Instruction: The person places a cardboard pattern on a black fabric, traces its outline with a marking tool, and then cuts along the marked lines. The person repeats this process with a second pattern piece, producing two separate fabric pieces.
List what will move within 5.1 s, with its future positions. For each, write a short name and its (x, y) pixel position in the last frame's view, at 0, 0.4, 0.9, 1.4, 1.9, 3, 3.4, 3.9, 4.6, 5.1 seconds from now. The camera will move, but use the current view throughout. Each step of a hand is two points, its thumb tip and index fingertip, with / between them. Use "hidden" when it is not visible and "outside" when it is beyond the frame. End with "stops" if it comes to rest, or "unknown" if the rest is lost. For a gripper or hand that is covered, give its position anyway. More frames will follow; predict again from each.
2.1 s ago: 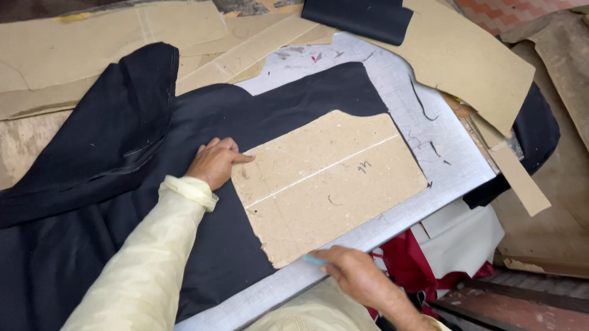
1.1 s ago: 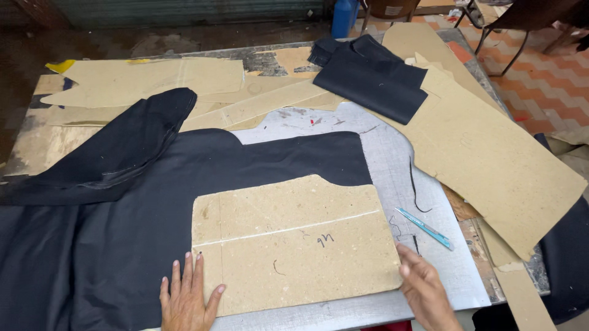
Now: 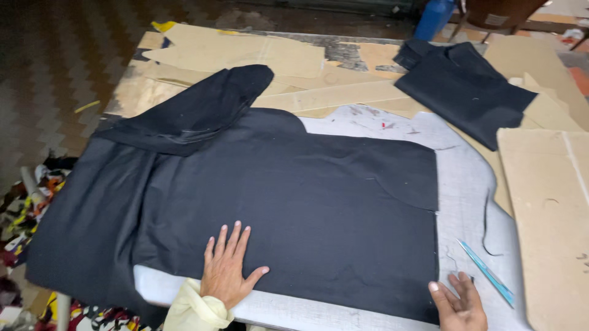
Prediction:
blue utility knife: (487, 273) (487, 273) (487, 273) (487, 273) (472, 251) (435, 178) (441, 170) (420, 183) (391, 202) (398, 200)
large black fabric sheet: (189, 188) (189, 188) (189, 188) (189, 188) (189, 188) (204, 167) (203, 167) (197, 173) stops
left hand: (266, 267)/(245, 227) (272, 275)/(249, 226) (235, 276)/(244, 260) (230, 274)/(235, 241) (374, 203)/(367, 178) (375, 192)/(373, 176) (370, 187)/(371, 177) (369, 187)/(364, 175) (369, 187)/(365, 176) (371, 187)/(370, 176)
right hand: (436, 287)/(462, 276) (412, 274)/(445, 269) (430, 282)/(439, 263) (411, 288)/(431, 270) (477, 262)/(482, 251) (422, 189)/(442, 168) (428, 176)/(440, 167) (390, 199)/(384, 185) (405, 210)/(393, 193) (412, 204)/(403, 191)

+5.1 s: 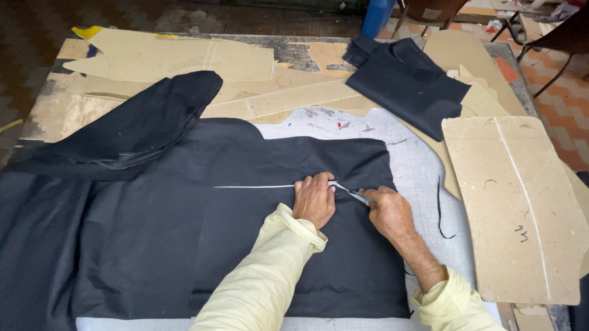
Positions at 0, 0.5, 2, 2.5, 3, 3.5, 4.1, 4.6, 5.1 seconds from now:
blue utility knife: (360, 197) (388, 214) (225, 220) (229, 255) (253, 194) (256, 195) (239, 199) (311, 219) (219, 227)
black fabric panel: (313, 256) (313, 256) (313, 256) (313, 256) (313, 256) (313, 256) (306, 252) (322, 266) (262, 259)
left hand: (333, 188)/(331, 177) (314, 193)/(316, 175) (173, 205)/(172, 171) (171, 203)/(168, 168) (172, 206)/(170, 170) (170, 206)/(166, 168) (170, 202)/(164, 166) (170, 203)/(166, 167) (150, 266)/(192, 235)
right hand: (373, 200)/(363, 189) (384, 221)/(388, 210) (211, 219)/(217, 206) (214, 259)/(216, 246) (230, 192)/(218, 189) (236, 201)/(222, 191) (217, 208)/(227, 194) (277, 218)/(281, 216) (180, 223)/(184, 217)

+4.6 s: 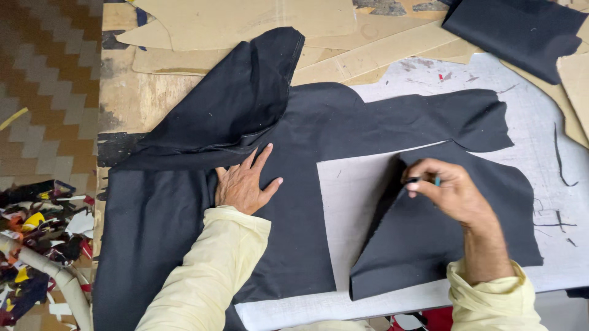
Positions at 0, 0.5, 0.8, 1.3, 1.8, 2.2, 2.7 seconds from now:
blue utility knife: (436, 181) (369, 204) (359, 205) (537, 218) (499, 201) (494, 204) (521, 177)
black fabric panel: (446, 225) (420, 228) (370, 222) (432, 213) (417, 196) (583, 31) (539, 36)
left hand: (279, 181)/(268, 143) (293, 247)/(309, 211) (303, 266)/(298, 232) (427, 236)/(410, 198) (408, 204)/(399, 177) (584, 22)/outside (351, 240)/(336, 211)
right hand: (409, 185)/(412, 181) (341, 203)/(341, 197) (347, 203)/(345, 193) (517, 211)/(513, 206) (500, 192)/(508, 195) (493, 194)/(501, 196) (511, 174)/(536, 161)

